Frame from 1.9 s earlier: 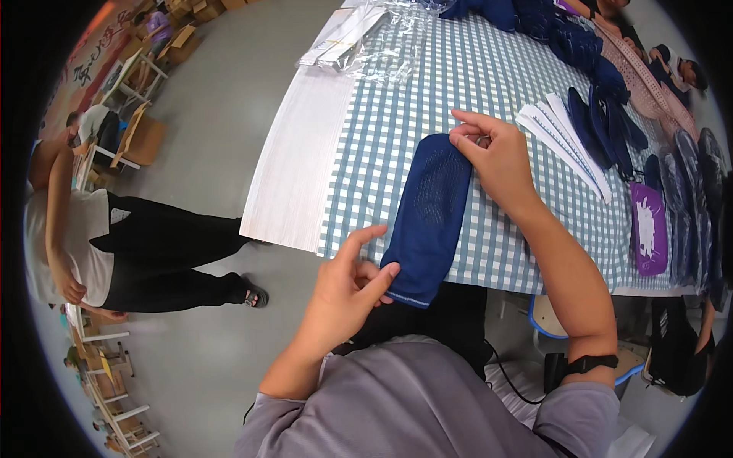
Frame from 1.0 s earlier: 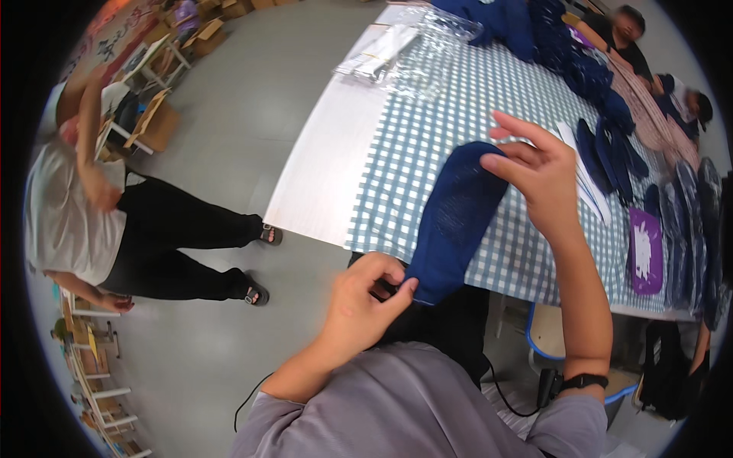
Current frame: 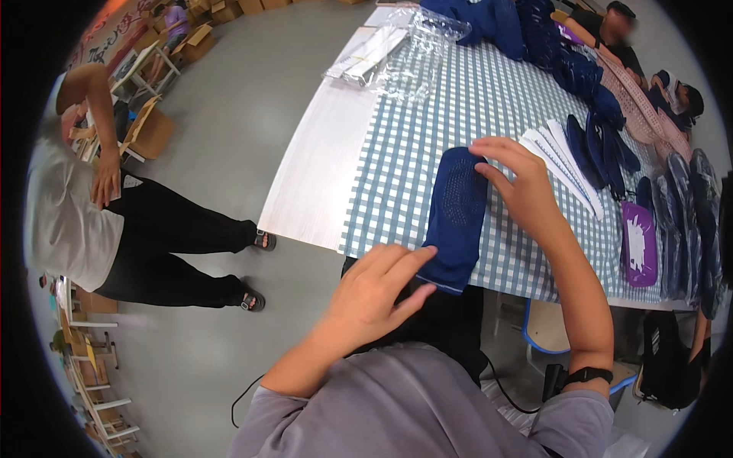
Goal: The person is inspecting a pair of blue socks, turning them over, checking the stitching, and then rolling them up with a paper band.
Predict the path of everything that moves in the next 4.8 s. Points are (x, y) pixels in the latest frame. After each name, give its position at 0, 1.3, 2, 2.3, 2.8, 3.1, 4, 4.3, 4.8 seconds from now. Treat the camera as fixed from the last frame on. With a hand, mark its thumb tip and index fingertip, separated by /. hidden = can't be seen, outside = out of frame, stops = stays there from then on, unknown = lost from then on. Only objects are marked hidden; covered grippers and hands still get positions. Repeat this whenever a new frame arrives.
navy blue sock: (456, 220) (456, 217) (459, 211) (461, 210) (470, 208) (471, 205) (458, 205) (459, 204) (461, 199)
left hand: (426, 285)/(432, 251) (413, 283)/(414, 281) (419, 253)/(427, 252) (419, 250)/(427, 249) (423, 236)/(433, 234) (423, 236)/(433, 231) (417, 261)/(432, 258) (420, 251)/(438, 246) (421, 240)/(436, 234)
right hand: (479, 172)/(473, 146) (453, 293)/(454, 286) (459, 276)/(457, 263) (459, 277)/(459, 266) (466, 254)/(467, 245) (473, 247)/(472, 243) (460, 274)/(461, 264) (459, 259)/(465, 257) (463, 244)/(463, 239)

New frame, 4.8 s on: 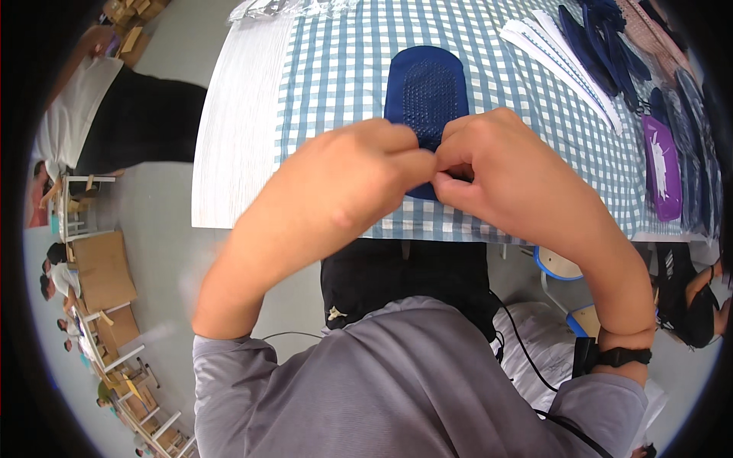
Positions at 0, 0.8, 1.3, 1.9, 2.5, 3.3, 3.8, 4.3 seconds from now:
navy blue sock: (426, 119) (428, 114) (429, 109) (430, 110) (432, 97) (436, 98) (430, 93) (432, 91)
left hand: (382, 187)/(400, 174) (395, 184)/(411, 164) (394, 175)/(406, 160) (398, 177)/(418, 157) (396, 156)/(409, 143) (400, 150)/(413, 135) (399, 147)/(415, 133) (401, 148)/(420, 129)
right hand: (441, 182)/(440, 174) (443, 190)/(451, 184) (447, 163)/(455, 163) (441, 187)/(453, 173) (441, 150)/(455, 148) (447, 163)/(457, 158) (442, 135)/(450, 130) (446, 155)/(452, 142)

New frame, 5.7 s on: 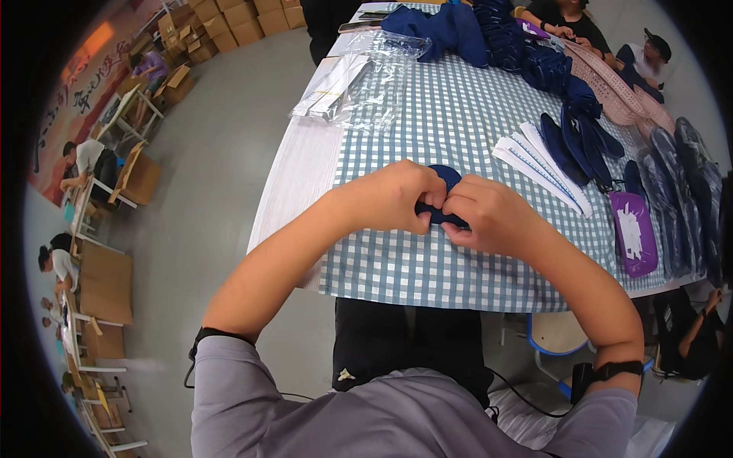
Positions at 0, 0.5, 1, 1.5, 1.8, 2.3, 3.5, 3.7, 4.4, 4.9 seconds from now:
navy blue sock: (446, 192) (440, 197) (446, 193) (444, 195) (438, 187) (441, 187) (443, 182) (443, 183) (440, 164) (440, 159)
left hand: (420, 218)/(429, 207) (421, 205)/(426, 199) (420, 217)/(433, 203) (420, 201)/(430, 193) (420, 186)/(430, 180) (421, 194)/(433, 179) (422, 189)/(437, 178) (423, 188)/(438, 177) (424, 164)/(437, 155) (418, 169)/(434, 149)
right hand: (447, 227)/(448, 213) (450, 211)/(451, 201) (451, 212)/(454, 203) (450, 206)/(450, 192) (450, 191)/(452, 187) (452, 183)/(449, 179) (453, 181)/(453, 173) (454, 188)/(457, 178) (454, 160)/(452, 154) (451, 170)/(452, 152)

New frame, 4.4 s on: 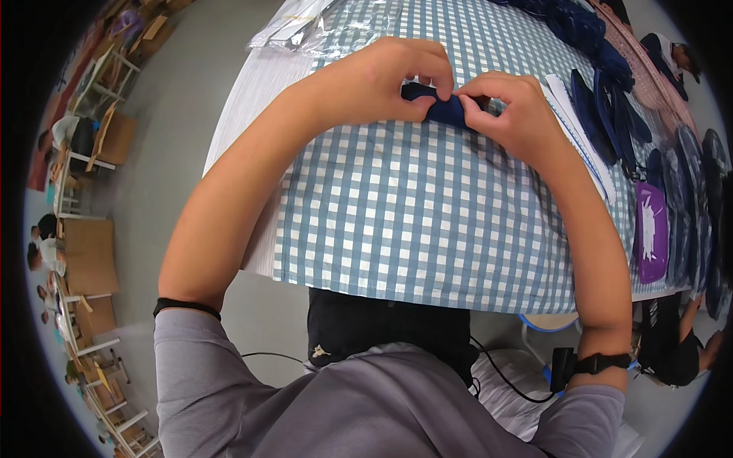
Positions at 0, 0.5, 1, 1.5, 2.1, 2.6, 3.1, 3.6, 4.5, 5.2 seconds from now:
navy blue sock: (442, 108) (443, 101) (442, 97) (459, 109) (459, 110) (469, 155) (417, 192) (409, 196) (396, 197) (433, 184)
left hand: (420, 105)/(439, 95) (412, 111)/(435, 87) (413, 106)/(437, 81) (415, 113)/(438, 94) (434, 96)/(434, 72) (404, 209)/(420, 122) (332, 253)/(349, 232) (308, 255)/(324, 240) (309, 259)/(329, 225) (364, 263)/(380, 244)
right hand: (461, 105)/(458, 96) (456, 117)/(460, 93) (458, 114)/(461, 87) (476, 127)/(469, 99) (478, 106)/(464, 107) (529, 69)/(499, 56) (473, 129)/(467, 112) (475, 128)/(472, 91) (465, 139)/(465, 104) (465, 117)/(459, 93)

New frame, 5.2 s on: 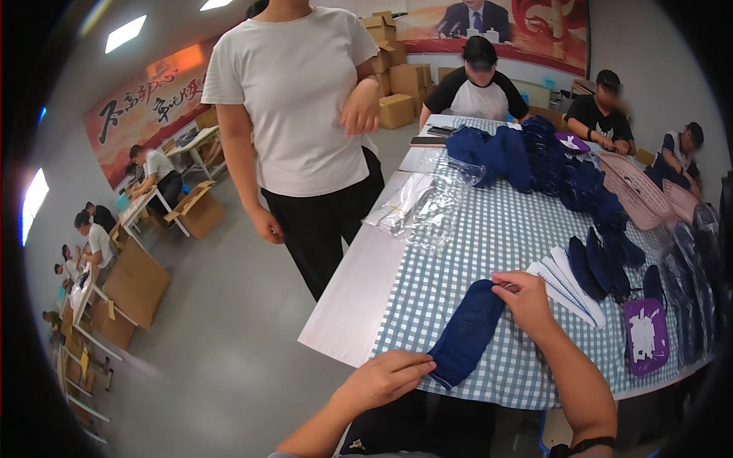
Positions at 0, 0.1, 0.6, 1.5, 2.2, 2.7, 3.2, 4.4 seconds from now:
navy blue sock: (467, 332) (464, 334) (463, 333) (466, 336) (468, 339) (467, 346) (465, 348) (461, 344)
left hand: (416, 377)/(430, 364) (413, 377)/(425, 362) (410, 377)/(418, 370) (419, 381)/(426, 371) (425, 387)/(432, 378) (428, 401)/(436, 392) (425, 398)/(430, 395) (403, 388)/(412, 383)
right hand: (492, 289)/(489, 273) (491, 293)/(486, 279) (494, 290)/(488, 278) (497, 287)/(490, 275) (492, 289)/(490, 270) (491, 294)/(486, 278) (491, 293)/(488, 282) (445, 411)/(454, 409)

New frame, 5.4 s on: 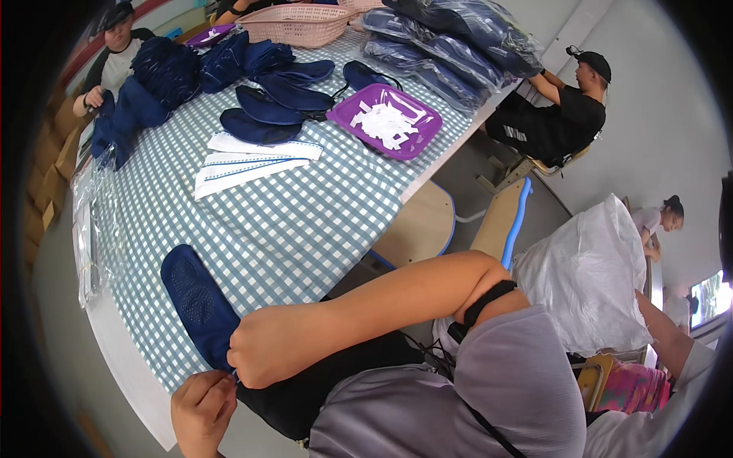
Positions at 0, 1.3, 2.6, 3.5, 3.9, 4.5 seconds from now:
left hand: (227, 393)/(224, 384) (229, 386)/(223, 381) (217, 386)/(216, 373) (227, 376)/(227, 356) (223, 366)/(221, 355) (215, 353)/(216, 343)
right hand: (258, 369)/(266, 356) (257, 369)/(263, 358) (253, 368)/(259, 357) (262, 363)/(263, 355) (248, 351)/(250, 344) (253, 351)/(254, 347)

